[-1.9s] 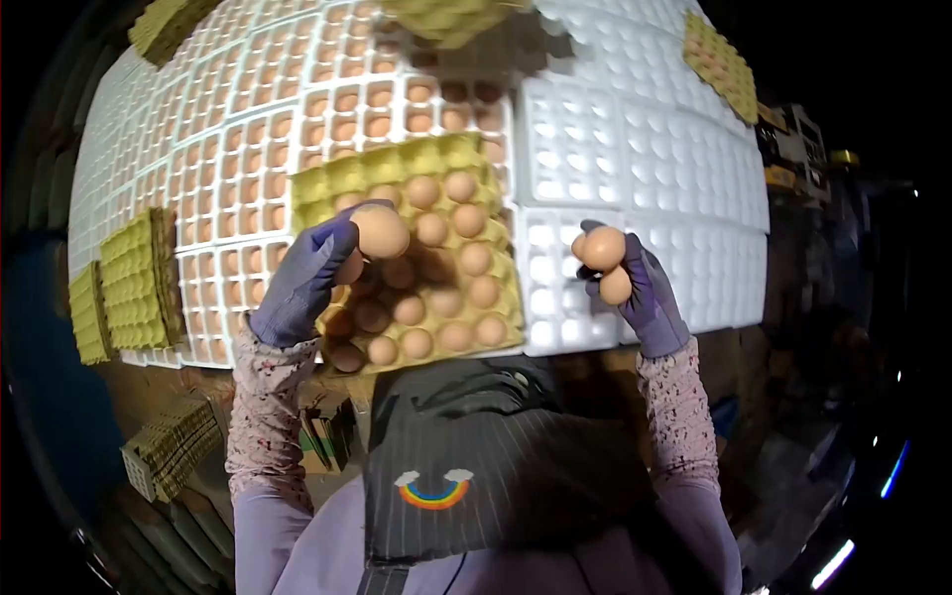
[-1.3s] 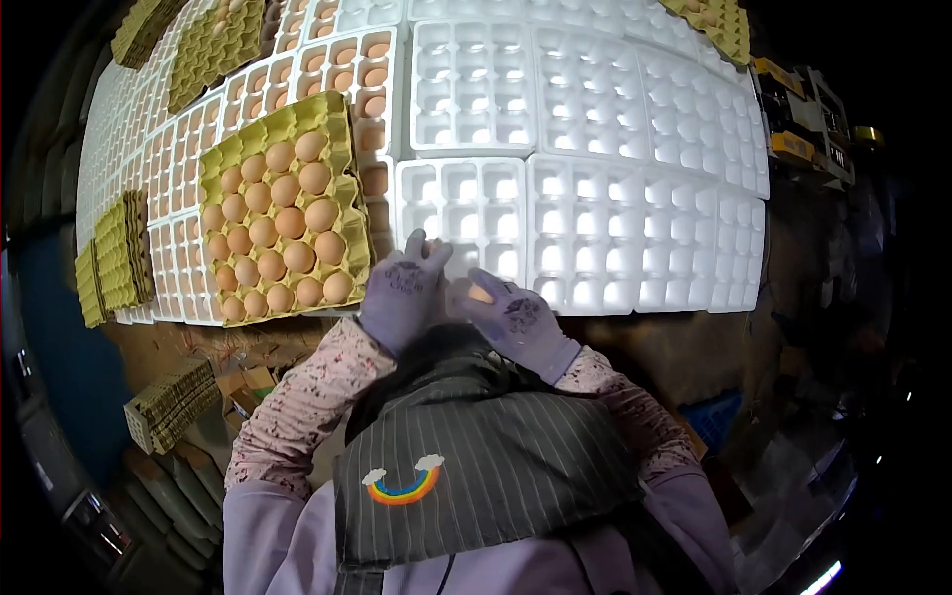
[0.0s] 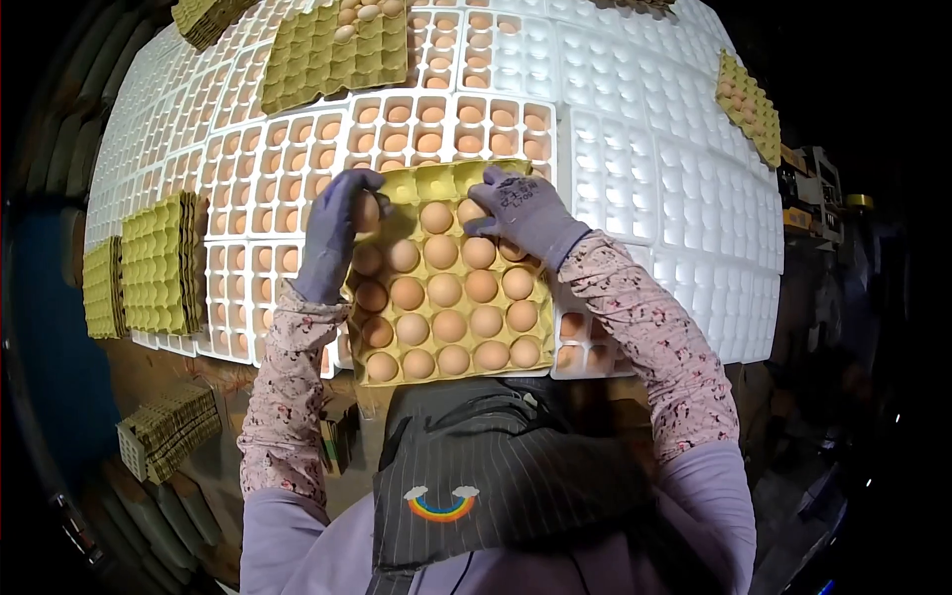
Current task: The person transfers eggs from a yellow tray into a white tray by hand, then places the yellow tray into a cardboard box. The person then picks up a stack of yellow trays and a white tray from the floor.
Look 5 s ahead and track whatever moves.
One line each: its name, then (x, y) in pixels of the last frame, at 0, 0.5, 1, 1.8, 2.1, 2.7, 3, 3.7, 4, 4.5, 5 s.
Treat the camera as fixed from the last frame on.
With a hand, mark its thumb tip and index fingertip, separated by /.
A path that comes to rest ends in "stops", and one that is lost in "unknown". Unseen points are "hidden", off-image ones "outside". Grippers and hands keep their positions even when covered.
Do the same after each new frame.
white foam egg tray: (760, 315) (760, 315) (760, 315) (760, 315) (760, 315) (760, 315) (760, 315) (760, 315) (698, 305) (746, 300) (651, 263)
handful of brown eggs: (367, 211) (457, 213) (530, 250) (595, 258) hidden hidden hidden hidden hidden hidden hidden
handful of brown eggs: (483, 216) (521, 228) (640, 308) (631, 265) (606, 265) (606, 265) hidden hidden hidden hidden hidden
handful of brown eggs: hidden hidden hidden (403, 256) (403, 256) (345, 266) (388, 245) (634, 303) (668, 298) (620, 269) (631, 223)
handful of brown eggs: hidden hidden hidden hidden hidden (451, 259) (505, 248) (771, 337) (749, 345) (777, 342) (685, 244)
left hand: (382, 188)/(390, 174) (470, 245)/(480, 217) (528, 231)/(536, 257) (628, 250)/(627, 216) (599, 285)/(608, 244) (351, 243)/(357, 229) (398, 266)/(396, 234) (657, 290)/(648, 294) (682, 286)/(682, 293) (656, 264)/(630, 245) (649, 247)/(654, 221)
right hand: (469, 220)/(487, 197) (518, 263)/(519, 231) (660, 293)/(631, 296) (628, 261)/(631, 248) (607, 271)/(606, 248) (442, 246)/(449, 226) (506, 259)/(491, 241) (786, 334)/(768, 322) (760, 337)/(746, 328) (792, 337)/(767, 320) (679, 264)/(687, 242)

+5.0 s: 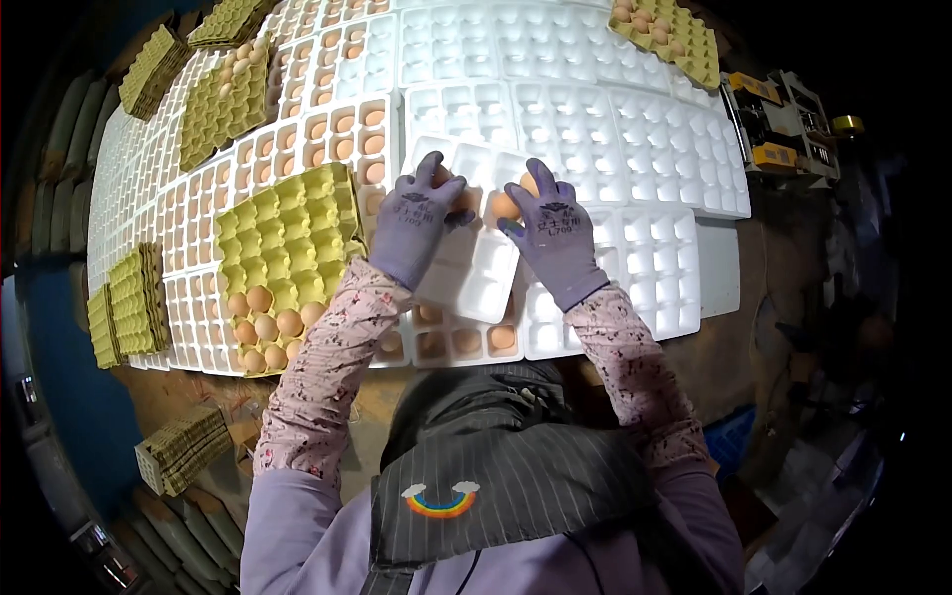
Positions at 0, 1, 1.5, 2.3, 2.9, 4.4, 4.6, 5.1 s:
white foam egg tray: (467, 231) (456, 225) (670, 260) (715, 270) stops
handful of brown eggs: (451, 190) (442, 209) (669, 238) (713, 259) hidden (715, 261) stops
handful of brown eggs: (513, 198) (483, 235) (704, 277) (732, 273) hidden (734, 274) stops
handful of brown eggs: hidden hidden hidden (270, 319) (229, 314) (434, 256) (599, 221) (691, 161)
handful of brown eggs: hidden hidden hidden (347, 321) (321, 311) (538, 284) (679, 266) (747, 195)
left hand: (461, 212)/(458, 181) (405, 206)/(399, 188) (635, 295)/(629, 240) (624, 318)/(635, 276) (239, 313)/(233, 286) (402, 266)/(448, 238) (634, 205)/(615, 204) (723, 185)/(724, 169)
right hand: (511, 223)/(516, 193) (480, 251)/(504, 209) (713, 290)/(713, 279) (746, 268)/(756, 253) (336, 319)/(321, 294) (560, 260)/(515, 261) (691, 259)/(685, 245) (740, 197)/(744, 187)

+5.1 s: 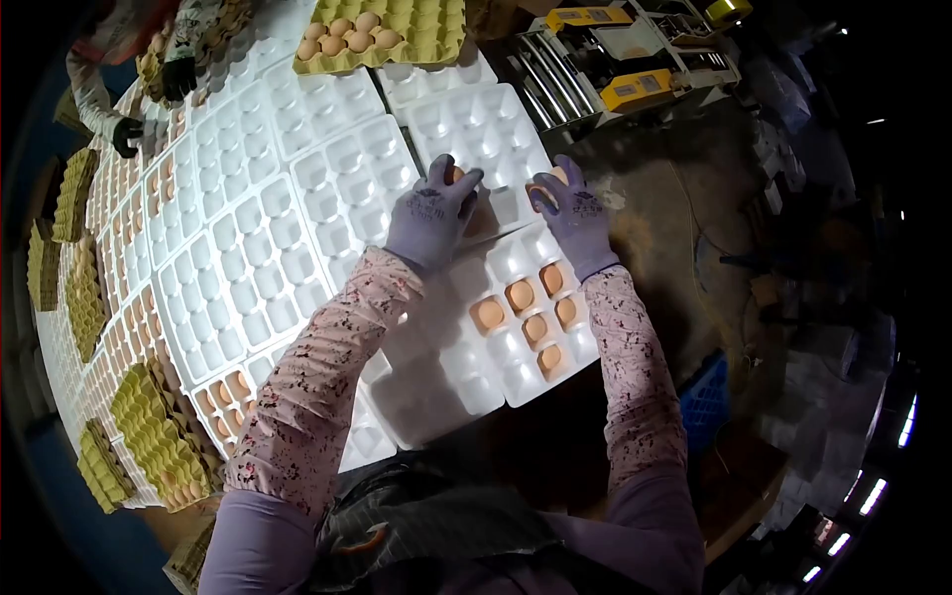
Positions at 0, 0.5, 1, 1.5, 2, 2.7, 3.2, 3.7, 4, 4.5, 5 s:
yellow pulp egg tray: (161, 431) (161, 431) (161, 431) (161, 431) (161, 431) (161, 431) (161, 431) (161, 431) (157, 442) (153, 450) (123, 476)
handful of brown eggs: (454, 178) (489, 203) (470, 206) hidden hidden hidden hidden hidden hidden hidden hidden
handful of brown eggs: (547, 189) (531, 176) (517, 187) hidden hidden hidden hidden hidden hidden hidden hidden
handful of brown eggs: hidden hidden hidden (162, 505) (167, 506) (182, 490) (164, 362) (198, 346) (192, 349) (192, 349) hidden
handful of brown eggs: hidden hidden hidden (179, 495) (181, 496) (162, 476) (210, 345) (209, 337) (206, 346) (206, 346) hidden
left hand: (474, 208)/(473, 182) (499, 142)/(494, 109) (343, 411)/(330, 370) (166, 502)/(151, 490) (171, 512)/(155, 498) (184, 508)/(169, 491) (179, 388)/(171, 369) (173, 312)/(161, 290) (118, 400)/(105, 386) (134, 502)/(140, 498) (125, 461)/(114, 447)
right hand: (534, 198)/(539, 178) (526, 131)/(521, 113) (535, 146)/(530, 139) (199, 477)/(182, 457) (171, 505)/(171, 491) (157, 492)/(153, 472) (206, 371)/(201, 343) (183, 324)/(183, 312) (177, 359)/(172, 341) (155, 519)/(131, 484) (146, 391)/(139, 371)

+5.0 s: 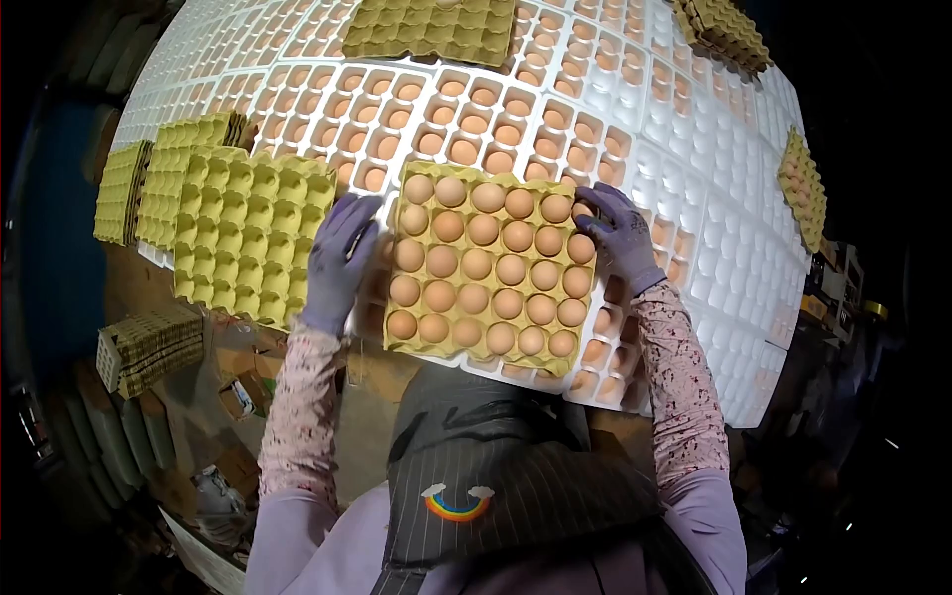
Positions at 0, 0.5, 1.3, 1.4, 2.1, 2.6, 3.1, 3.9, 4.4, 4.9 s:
handful of brown eggs: (443, 190) (444, 183) (559, 185) (621, 190) (666, 170) (674, 183) hidden hidden hidden hidden
handful of brown eggs: (562, 208) (564, 198) (651, 282) (680, 268) (708, 192) (709, 199) hidden hidden hidden hidden
handful of brown eggs: hidden hidden hidden hidden hidden (469, 227) (393, 212) (470, 212) (559, 145) (601, 70)
handful of brown eggs: hidden hidden hidden hidden hidden (589, 245) (617, 220) (572, 208) (642, 188) (655, 85)
left hand: (376, 234)/(372, 198) (453, 189)/(443, 168) (559, 173)/(551, 180) (621, 197)/(611, 172) (694, 164)/(691, 140) (459, 214)/(455, 180) (393, 186)/(401, 174) (478, 207)/(474, 197) (564, 129)/(553, 142) (615, 85)/(611, 69)
right hand: (584, 219)/(585, 189) (563, 211)/(566, 182) (672, 275)/(641, 274) (687, 269)/(678, 253) (692, 178)/(701, 154) (597, 259)/(595, 230) (619, 210)/(607, 203) (551, 227)/(552, 219) (632, 202)/(628, 188) (630, 89)/(624, 79)

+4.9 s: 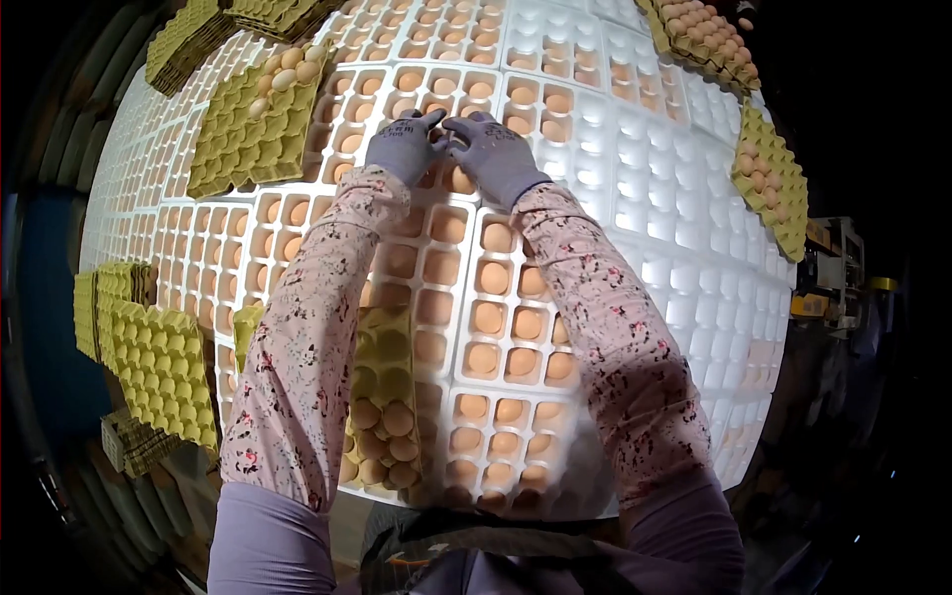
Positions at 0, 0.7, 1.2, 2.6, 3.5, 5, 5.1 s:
handful of brown eggs: (424, 126) (393, 170) hidden hidden hidden hidden hidden
handful of brown eggs: (467, 131) (449, 175) hidden hidden hidden hidden hidden
handful of brown eggs: hidden hidden (252, 404) (385, 339) (561, 211) hidden hidden
handful of brown eggs: hidden hidden (383, 420) (511, 374) (597, 185) hidden hidden
handful of brown eggs: hidden hidden hidden hidden hidden (373, 440) (351, 449)
left hand: (442, 141)/(439, 119) (325, 291)/(321, 254) (252, 405)/(248, 381) (373, 326)/(393, 319) (566, 203)/(560, 165) (263, 443)/(260, 418) (283, 449)/(270, 419)
right hand: (451, 143)/(449, 129) (556, 244)/(555, 208) (379, 432)/(375, 399) (509, 388)/(513, 358) (605, 172)/(611, 138) (379, 458)/(381, 426) (352, 465)/(359, 432)

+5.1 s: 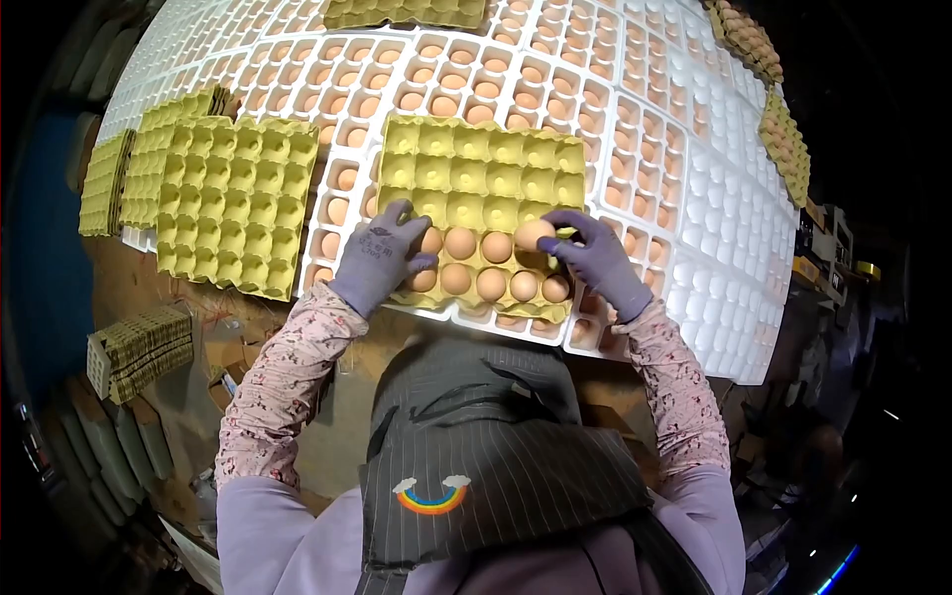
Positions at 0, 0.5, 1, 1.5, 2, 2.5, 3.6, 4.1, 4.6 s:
handful of brown eggs: (421, 241) (451, 231) (674, 352) (697, 334) (697, 340) hidden hidden hidden hidden
handful of brown eggs: (538, 237) (530, 260) (718, 359) (704, 345) (687, 346) (687, 346) hidden hidden hidden
handful of brown eggs: hidden hidden (437, 277) (437, 277) (437, 277) (398, 274) (484, 286) (682, 300) (706, 276)
handful of brown eggs: hidden hidden (532, 286) (532, 286) (532, 286) (547, 288) (607, 297) (720, 323) (725, 290)
left hand: (431, 256)/(420, 221) (442, 252)/(458, 224) (665, 373)/(688, 349) (701, 334)/(713, 309) (682, 331)/(700, 297) (387, 282)/(397, 249) (490, 260)/(497, 267) (686, 315)/(698, 293) (725, 273)/(737, 245)
right hand: (546, 248)/(544, 223) (519, 290)/(531, 257) (706, 370)/(719, 353) (696, 348)/(702, 333) (702, 325)/(705, 309) (555, 299)/(551, 269) (626, 283)/(589, 283) (711, 333)/(727, 316) (723, 284)/(730, 264)

